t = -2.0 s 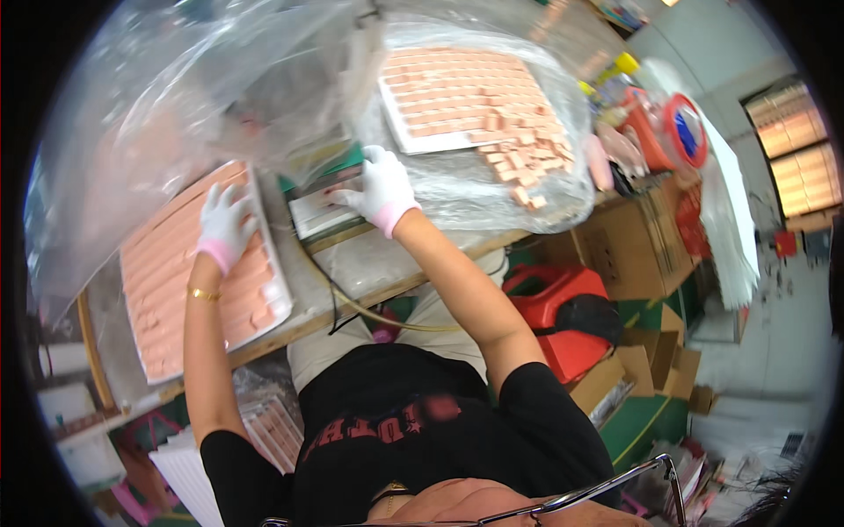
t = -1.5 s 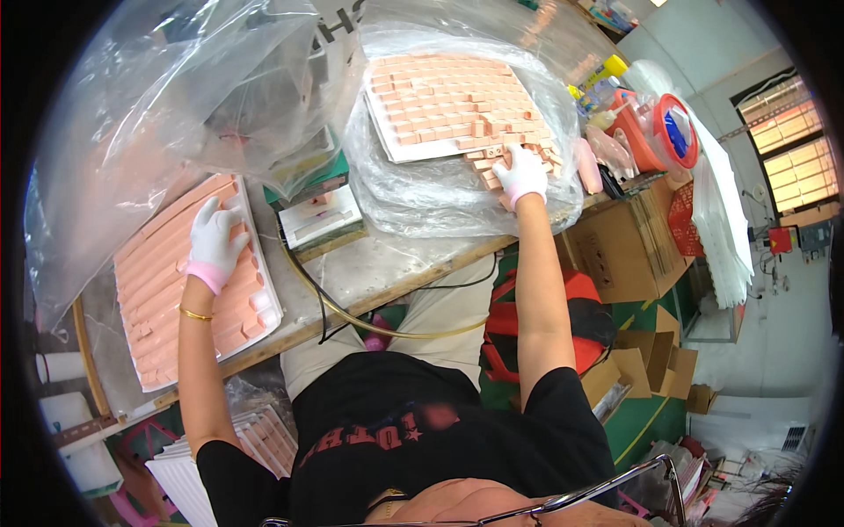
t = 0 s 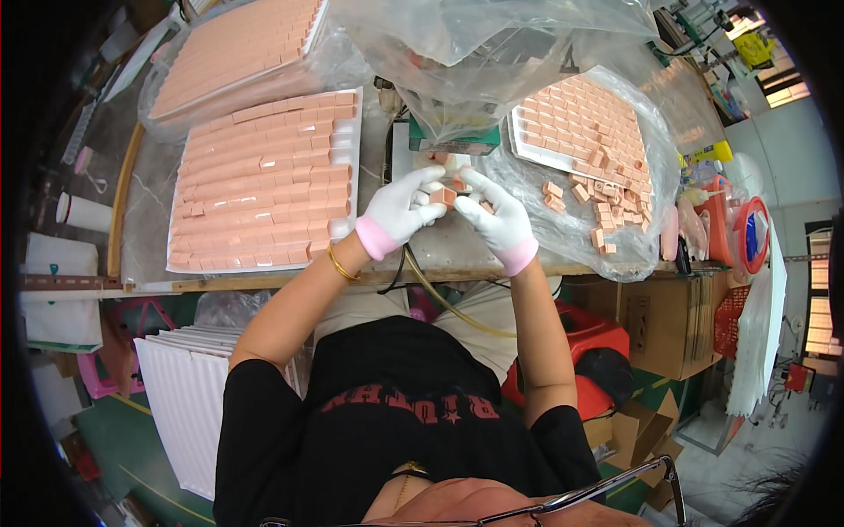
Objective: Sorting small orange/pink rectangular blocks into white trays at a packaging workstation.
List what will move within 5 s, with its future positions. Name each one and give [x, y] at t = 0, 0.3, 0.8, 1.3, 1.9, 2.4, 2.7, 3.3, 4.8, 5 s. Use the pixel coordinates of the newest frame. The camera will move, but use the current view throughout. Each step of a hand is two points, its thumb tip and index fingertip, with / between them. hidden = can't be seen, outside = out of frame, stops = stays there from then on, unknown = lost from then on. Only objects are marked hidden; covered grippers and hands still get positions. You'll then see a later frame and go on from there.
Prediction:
pink hollow block cap: [442, 196] [428, 198] [432, 219] [438, 221] [441, 158] [437, 158] [437, 158] hidden hidden hidden
small pink block insert: [458, 184] [457, 197] [455, 217] [454, 220] hidden hidden hidden hidden hidden hidden
small pink block insert: [485, 208] [489, 200] [494, 187] [494, 187] [494, 190] [494, 192] [462, 194] [448, 175] hidden hidden
pink hollow block cap: hidden hidden hidden hidden [340, 169] [376, 159] [431, 193] [439, 165] hidden hidden
bunch of assembled pink blocks: hidden hidden hidden hidden hidden hidden hidden hidden [413, 150] [436, 155]
left hand: [438, 210]/[439, 175] [426, 210]/[431, 182] [430, 234]/[433, 210] [433, 234]/[435, 214] [339, 175]/[337, 161] [381, 171]/[371, 155] [429, 207]/[426, 185] [422, 187]/[426, 172] [422, 157]/[406, 134] [441, 166]/[433, 149]
right hand: [458, 201]/[460, 182] [482, 186]/[474, 178] [449, 232]/[451, 184] [446, 233]/[455, 189] [436, 165]/[451, 150] [500, 199]/[499, 176] [466, 206]/[465, 187] [456, 189]/[461, 180] [434, 167]/[441, 154] [447, 172]/[449, 153]

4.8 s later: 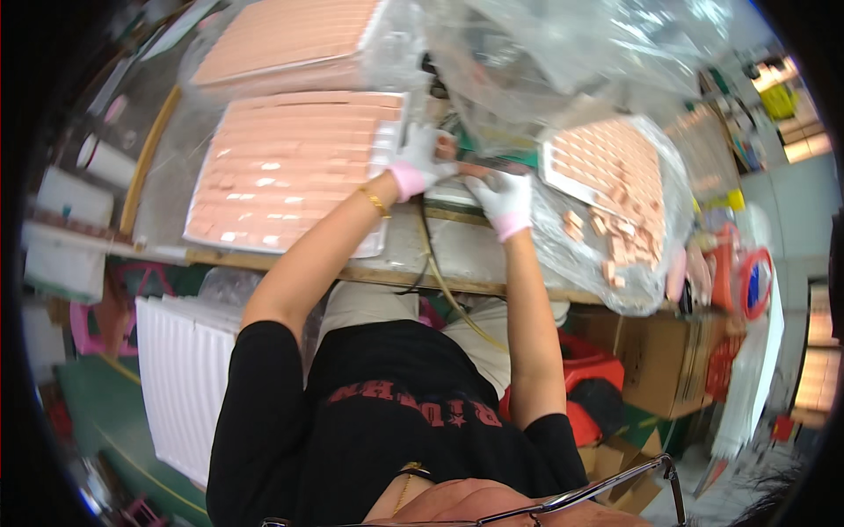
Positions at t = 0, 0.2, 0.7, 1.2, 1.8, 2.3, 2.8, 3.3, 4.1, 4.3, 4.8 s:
bunch of assembled pink blocks: [462, 163] [483, 172] [199, 314] [195, 349] [205, 339] [206, 328] stops
pink hollow block cap: hidden hidden hidden hidden hidden hidden hidden hidden [395, 215] [477, 225] [485, 224]
small pink block insert: hidden hidden hidden hidden hidden hidden hidden [576, 229] [572, 225] [501, 205] [492, 224]
left hand: [466, 171]/[455, 147] [485, 183]/[480, 166] [236, 307]/[233, 285] [216, 338]/[213, 324] [199, 322]/[193, 318] [185, 317]/[180, 307] [330, 217]/[336, 203] [347, 257]/[361, 235] [387, 230]/[391, 213] [468, 236]/[472, 218] [483, 238]/[489, 217]
right hand: [475, 183]/[484, 173] [488, 190]/[492, 173] [276, 304]/[266, 276] [243, 349]/[225, 335] [245, 333]/[232, 318] [249, 335]/[241, 324] [434, 275]/[430, 256] [585, 231]/[592, 222] [578, 215]/[573, 200] [515, 201]/[511, 185] [486, 236]/[492, 209]

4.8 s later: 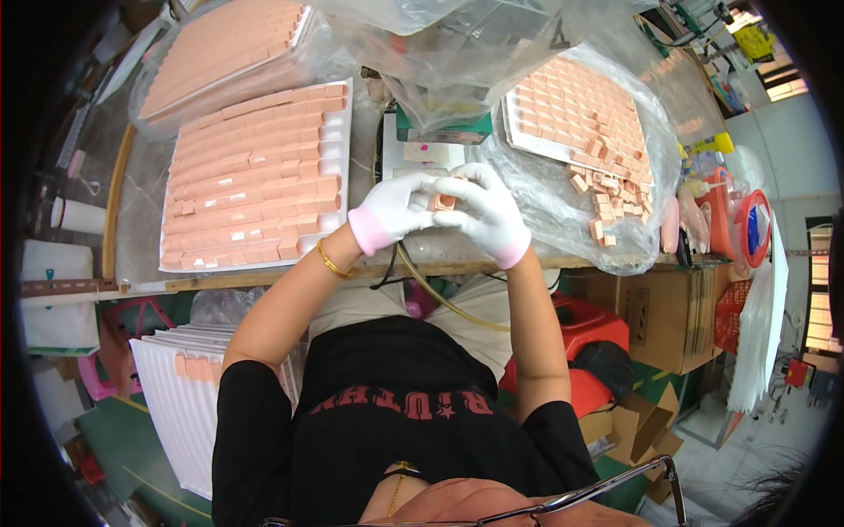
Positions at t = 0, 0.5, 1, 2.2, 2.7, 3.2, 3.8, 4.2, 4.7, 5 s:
pink hollow block cap: [440, 202] [433, 172] [426, 147] hidden hidden hidden hidden hidden hidden hidden
small pink block insert: hidden [500, 174] [486, 187] [430, 151] [429, 151] hidden hidden hidden hidden hidden
pink hollow block cap: hidden hidden hidden [333, 105] [382, 136] [424, 193] [433, 153] [430, 151] [430, 151] hidden
small pink block insert: hidden hidden hidden hidden [563, 178] [439, 194] hidden hidden hidden hidden
pink hollow block cap: hidden hidden hidden hidden hidden hidden [323, 206] [319, 208] [371, 192] [418, 201]
small pink block insert: hidden hidden hidden hidden hidden hidden hidden [570, 159] [572, 160] [436, 196]
left hand: [441, 218]/[445, 193] [435, 148]/[409, 137] [335, 192]/[336, 172] [335, 111]/[340, 94] [383, 152]/[389, 136] [424, 202]/[428, 169] [316, 218]/[319, 191] [316, 213]/[322, 192] [375, 205]/[380, 175] [420, 216]/[425, 183]
right hand: [442, 215]/[443, 184] [481, 176]/[499, 152] [483, 192]/[492, 170] [414, 155]/[431, 141] [560, 190]/[568, 183] [440, 210]/[439, 181] [435, 156]/[451, 138] [576, 164]/[578, 153] [557, 159]/[562, 145] [445, 208]/[435, 181]

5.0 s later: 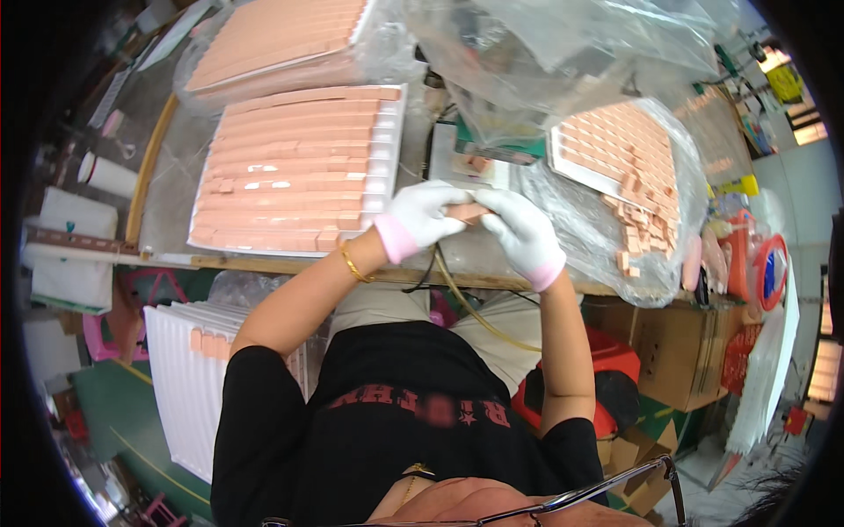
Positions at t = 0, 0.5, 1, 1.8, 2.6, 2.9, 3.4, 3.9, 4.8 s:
pink hollow block cap: [460, 212] [502, 196] [477, 164] hidden hidden hidden hidden hidden hidden
small pink block insert: [479, 209] [507, 194] hidden hidden hidden hidden hidden hidden hidden
bunch of assembled pink blocks: hidden hidden hidden [472, 156] [224, 300] [172, 330] [169, 338] [178, 333] [178, 333]
left hand: [460, 227]/[467, 196] [464, 206]/[471, 169] [443, 161]/[442, 124] [455, 156]/[451, 128] [232, 312]/[217, 281] [177, 339]/[162, 330] [154, 345]/[145, 334] [164, 330]/[165, 308] [397, 96]/[400, 85]
right hand: [486, 222]/[480, 195] [491, 208]/[504, 190] [474, 173]/[485, 154] [472, 170]/[482, 155] [260, 298]/[247, 269] [187, 333]/[184, 308] [188, 333]/[185, 316] [210, 312]/[201, 308] [602, 213]/[606, 203]

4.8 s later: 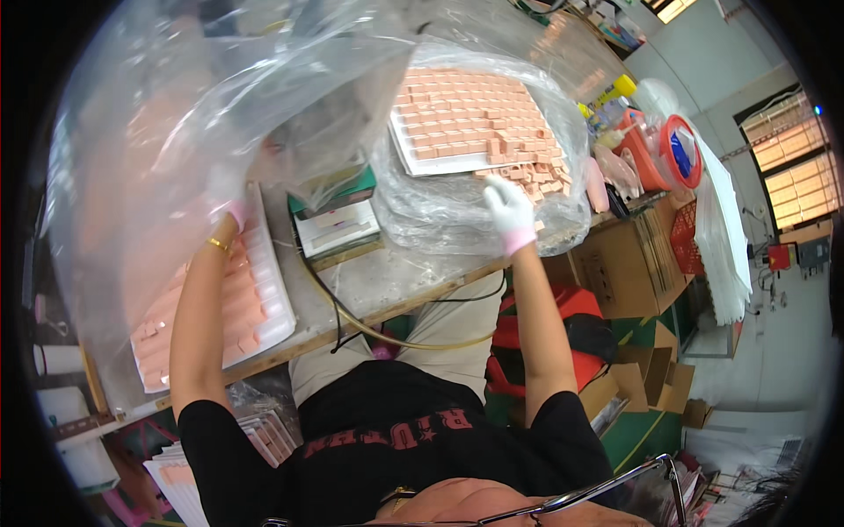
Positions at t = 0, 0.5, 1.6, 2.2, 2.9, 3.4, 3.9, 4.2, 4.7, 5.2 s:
pink hollow block cap: hidden [269, 220] [340, 249] hidden hidden hidden hidden hidden hidden hidden
small pink block insert: hidden [491, 145] [346, 243] hidden hidden hidden hidden hidden hidden hidden
pink hollow block cap: hidden hidden hidden [230, 229] [316, 228] [357, 248] [343, 212] [335, 211] hidden hidden
small pink block insert: hidden hidden hidden hidden [419, 209] [368, 242] hidden hidden hidden hidden
pink hollow block cap: hidden hidden hidden hidden hidden hidden hidden [232, 241] [314, 242] [343, 236]
small pink block insert: hidden hidden hidden hidden hidden hidden hidden hidden [478, 179] [374, 219]
left hand: [251, 177]/[250, 166] [277, 222]/[267, 209] [342, 265]/[334, 229] [232, 232]/[231, 225] [305, 236]/[301, 212] [346, 267]/[348, 229] [240, 247]/[237, 236] [238, 246]/[234, 226] [311, 244]/[317, 232] [345, 248]/[335, 225]
right hand: [481, 191]/[481, 180] [492, 150]/[498, 137] [348, 267]/[345, 231] [426, 178]/[436, 161] [427, 212]/[425, 198] [358, 267]/[352, 231] [341, 218]/[348, 199] [457, 180]/[463, 169] [480, 187]/[485, 176] [377, 236]/[374, 209]

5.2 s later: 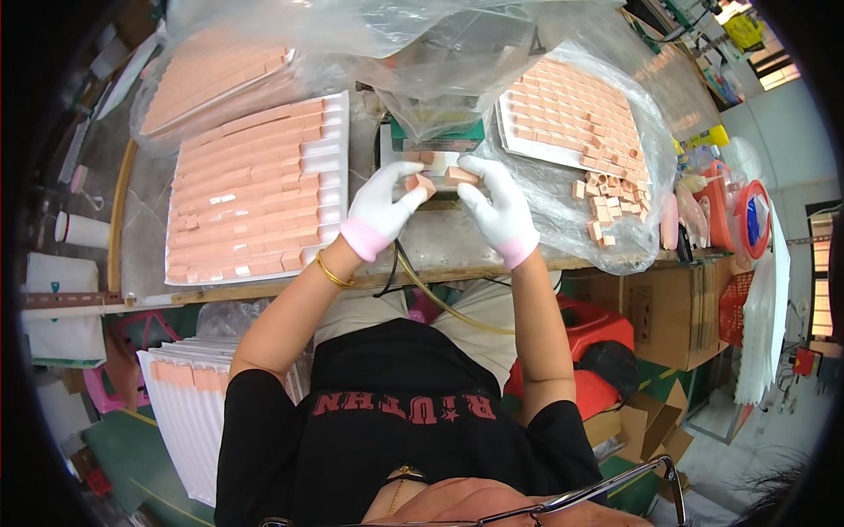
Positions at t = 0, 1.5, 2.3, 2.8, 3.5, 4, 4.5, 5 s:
pink hollow block cap: [419, 186] [430, 161] hidden hidden hidden hidden hidden hidden
pink hollow block cap: hidden hidden [366, 185] [422, 212] [427, 160] hidden hidden hidden
bunch of assembled pink blocks: hidden hidden hidden hidden [407, 155] [412, 148] [328, 236] [217, 410]
left hand: [421, 196]/[417, 171] [310, 179]/[309, 168] [361, 192]/[366, 163] [415, 201]/[426, 183] [397, 162]/[388, 136] [407, 155]/[391, 125] [330, 264]/[324, 229] [222, 409]/[217, 401]
right hand: [460, 193]/[464, 166] [571, 195]/[585, 185] [434, 189]/[432, 168] [438, 211]/[432, 180] [431, 163]/[443, 148] [434, 165]/[445, 150] [348, 256]/[339, 220] [243, 415]/[227, 413]

